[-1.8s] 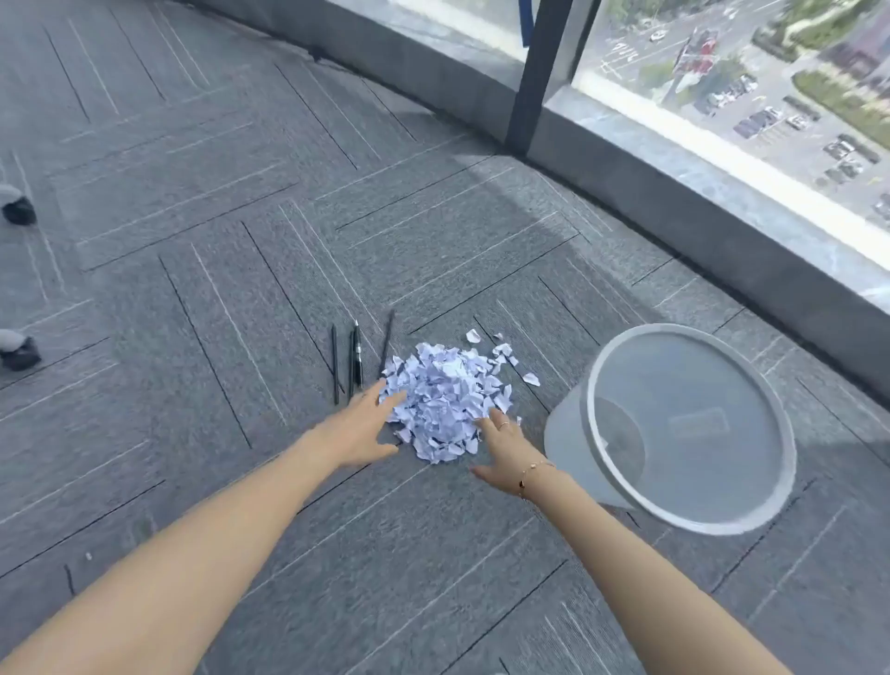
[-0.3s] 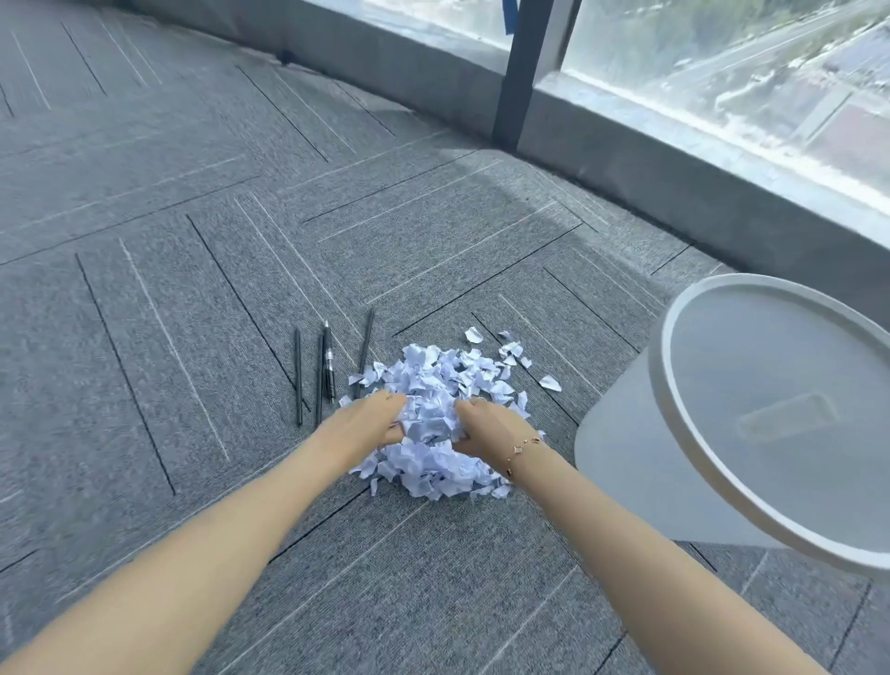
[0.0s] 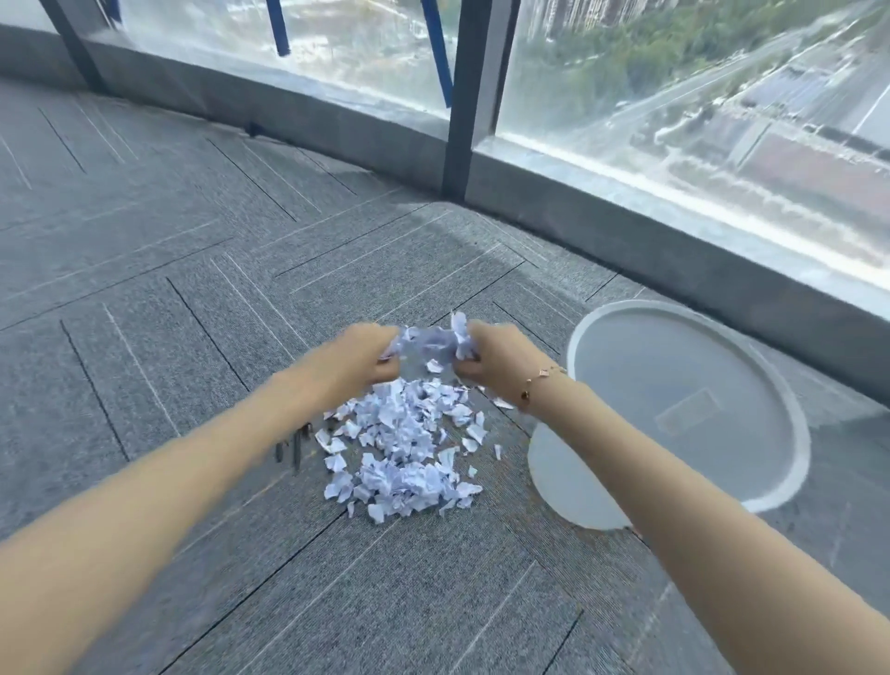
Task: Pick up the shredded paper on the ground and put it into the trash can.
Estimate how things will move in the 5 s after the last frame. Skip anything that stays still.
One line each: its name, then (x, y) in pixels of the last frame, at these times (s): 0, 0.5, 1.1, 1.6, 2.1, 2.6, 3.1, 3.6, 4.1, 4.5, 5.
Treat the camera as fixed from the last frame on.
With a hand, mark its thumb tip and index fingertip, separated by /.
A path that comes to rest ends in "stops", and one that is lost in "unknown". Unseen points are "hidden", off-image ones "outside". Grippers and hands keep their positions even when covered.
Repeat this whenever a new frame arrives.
shredded white paper scraps: (430, 341) (674, 342) (627, 408) (418, 472) (418, 472) (418, 472) (418, 472) (407, 472) (400, 473) (392, 474) (394, 480)
left hand: (400, 363)/(391, 367) (654, 333)/(651, 327) (644, 394)/(627, 381) (661, 389)/(624, 385) (627, 340)/(639, 327) (367, 415)/(371, 377) (414, 442)/(400, 380) (378, 461)/(381, 435) (382, 504)/(387, 445) (375, 487)/(375, 432) (353, 472)/(359, 462)
right hand: (451, 360)/(464, 359) (725, 371)/(728, 387) (693, 442)/(707, 441) (698, 419)/(723, 441) (727, 402)/(696, 369) (453, 336)/(445, 322) (424, 381)/(437, 360) (420, 438)/(426, 433) (400, 478)/(410, 436) (399, 472)/(410, 443) (403, 447)/(415, 447)

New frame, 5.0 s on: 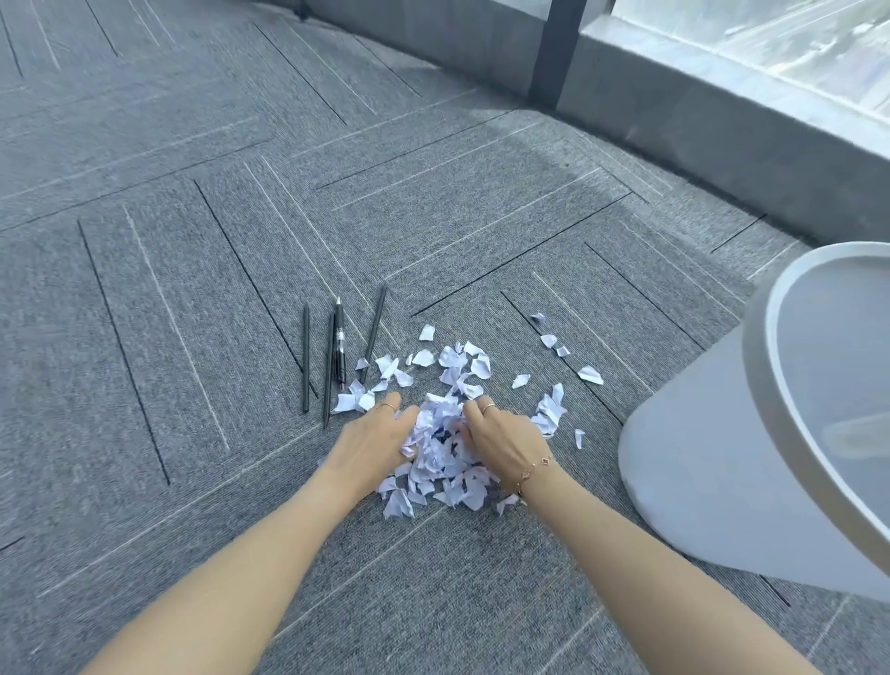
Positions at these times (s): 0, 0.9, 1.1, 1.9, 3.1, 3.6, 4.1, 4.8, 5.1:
shredded white paper scraps: (438, 445) (592, 236) (745, 265) (762, 387) (437, 443) (437, 443) (437, 443) (446, 443) (447, 450)
left hand: (392, 439)/(400, 428) (687, 247)/(639, 258) outside/(851, 298) outside/(840, 381) (594, 225)/(603, 207) (397, 406)/(391, 355) (453, 374)/(433, 319) (414, 418)/(417, 379) (448, 407)/(428, 357)
right hand: (457, 416)/(472, 418) outside outside outside outside (505, 333)/(519, 312) (498, 340)/(522, 302) (497, 395)/(497, 370) (565, 378)/(594, 358)

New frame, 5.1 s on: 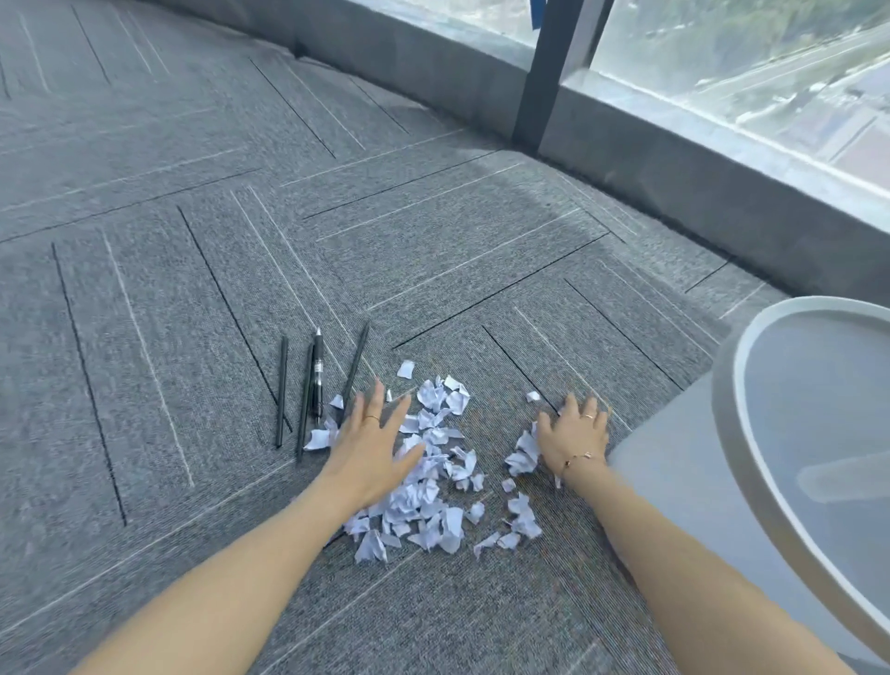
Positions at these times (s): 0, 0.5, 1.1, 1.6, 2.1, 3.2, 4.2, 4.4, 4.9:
shredded white paper scraps: (424, 487) (417, 493) (422, 497) (387, 510) (399, 521) (430, 359) (707, 432) (422, 505) (422, 505)
left hand: (426, 443)/(407, 390) (379, 481)/(387, 453) (375, 482)/(377, 422) (369, 551)/(366, 475) (361, 584)/(365, 516) (406, 427)/(408, 405) (827, 488)/(776, 469) (815, 476)/(770, 456) (809, 443)/(803, 441)
right hand: (545, 413)/(574, 393) (466, 462)/(467, 462) (409, 411)/(417, 369) (382, 535)/(400, 467) (393, 550)/(405, 493) (471, 394)/(477, 399) outside outside outside

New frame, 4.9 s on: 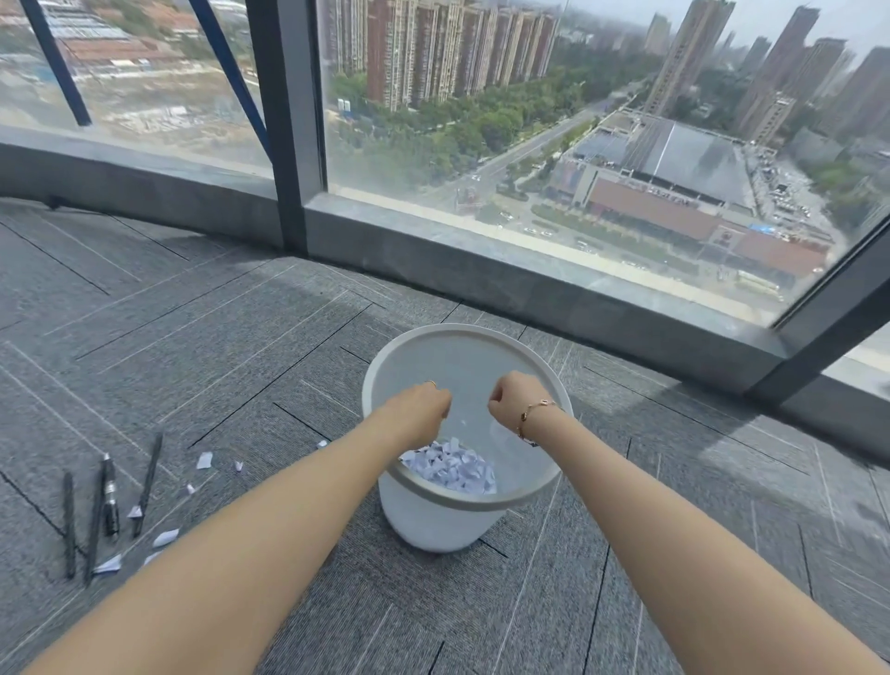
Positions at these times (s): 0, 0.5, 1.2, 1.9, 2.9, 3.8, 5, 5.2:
shredded white paper scraps: (449, 468) (449, 468) (449, 468) (449, 468) (449, 468) (167, 596) (182, 606) (198, 600)
left hand: (431, 410)/(439, 410) (438, 372)/(430, 375) (116, 484)/(119, 462) (129, 533)/(132, 497) (120, 589)/(122, 546) (168, 633)/(158, 565) (172, 608)/(145, 543) (209, 575)/(190, 511)
right hand: (509, 405)/(506, 416) (482, 367)/(504, 396) (250, 393)/(250, 400) (215, 487)/(185, 456) (294, 470)/(307, 439) (209, 532)/(213, 511) (238, 556)/(260, 503) (240, 536)/(250, 492)

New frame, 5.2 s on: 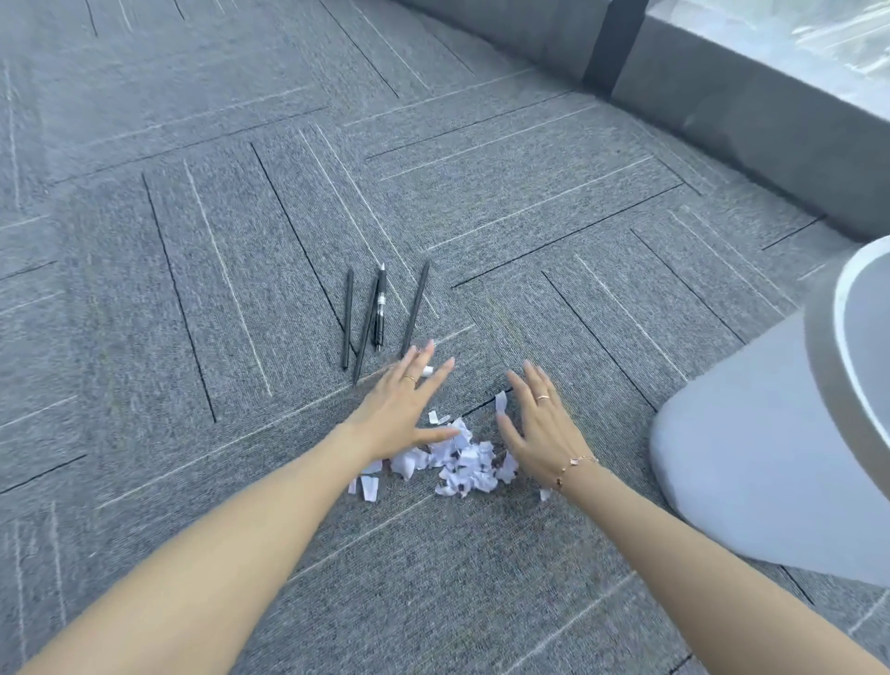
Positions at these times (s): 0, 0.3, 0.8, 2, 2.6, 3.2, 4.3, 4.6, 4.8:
shredded white paper scraps: (462, 459) (447, 454) (420, 456) (424, 408) (640, 230) outside (519, 459) stops
left hand: (460, 430)/(451, 355) (449, 457)/(449, 399) (414, 482)/(402, 408) (405, 395)/(396, 397) (621, 216)/(619, 219) outside outside (746, 256)/(711, 259) (529, 316)/(523, 311)
right hand: (496, 406)/(510, 363) (452, 446)/(455, 408) (412, 487)/(428, 409) (449, 401)/(446, 398) (802, 224)/(784, 246) outside outside outside outside

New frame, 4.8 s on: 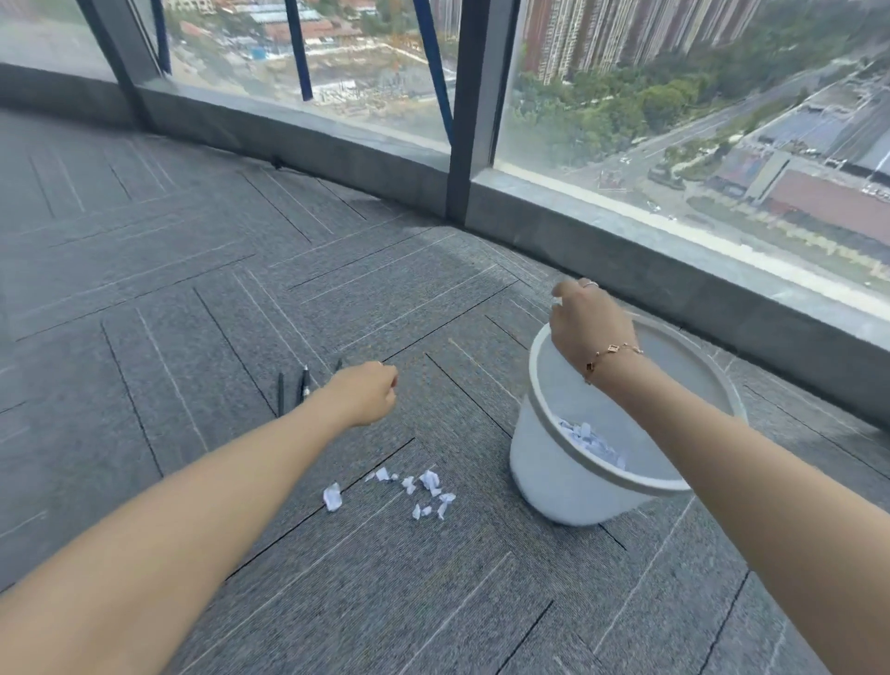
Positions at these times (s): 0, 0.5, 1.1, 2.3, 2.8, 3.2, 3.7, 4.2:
shredded white paper scraps: (420, 491) (420, 491) (398, 482) (391, 474) (392, 475) (398, 474) (390, 452) (393, 447)
left hand: (390, 384)/(391, 382) (347, 475)/(332, 449) (385, 489)/(377, 449) (373, 446)/(380, 439) (400, 458)/(382, 456) (377, 506)/(382, 489) (357, 435)/(351, 447) (355, 444)/(356, 451)
right hand: (571, 301)/(563, 294) (424, 438)/(428, 425) (396, 500)/(409, 450) (400, 449)/(416, 443) (419, 450)/(427, 460) (432, 449)/(435, 456) (422, 442)/(430, 453) (417, 436)/(423, 445)

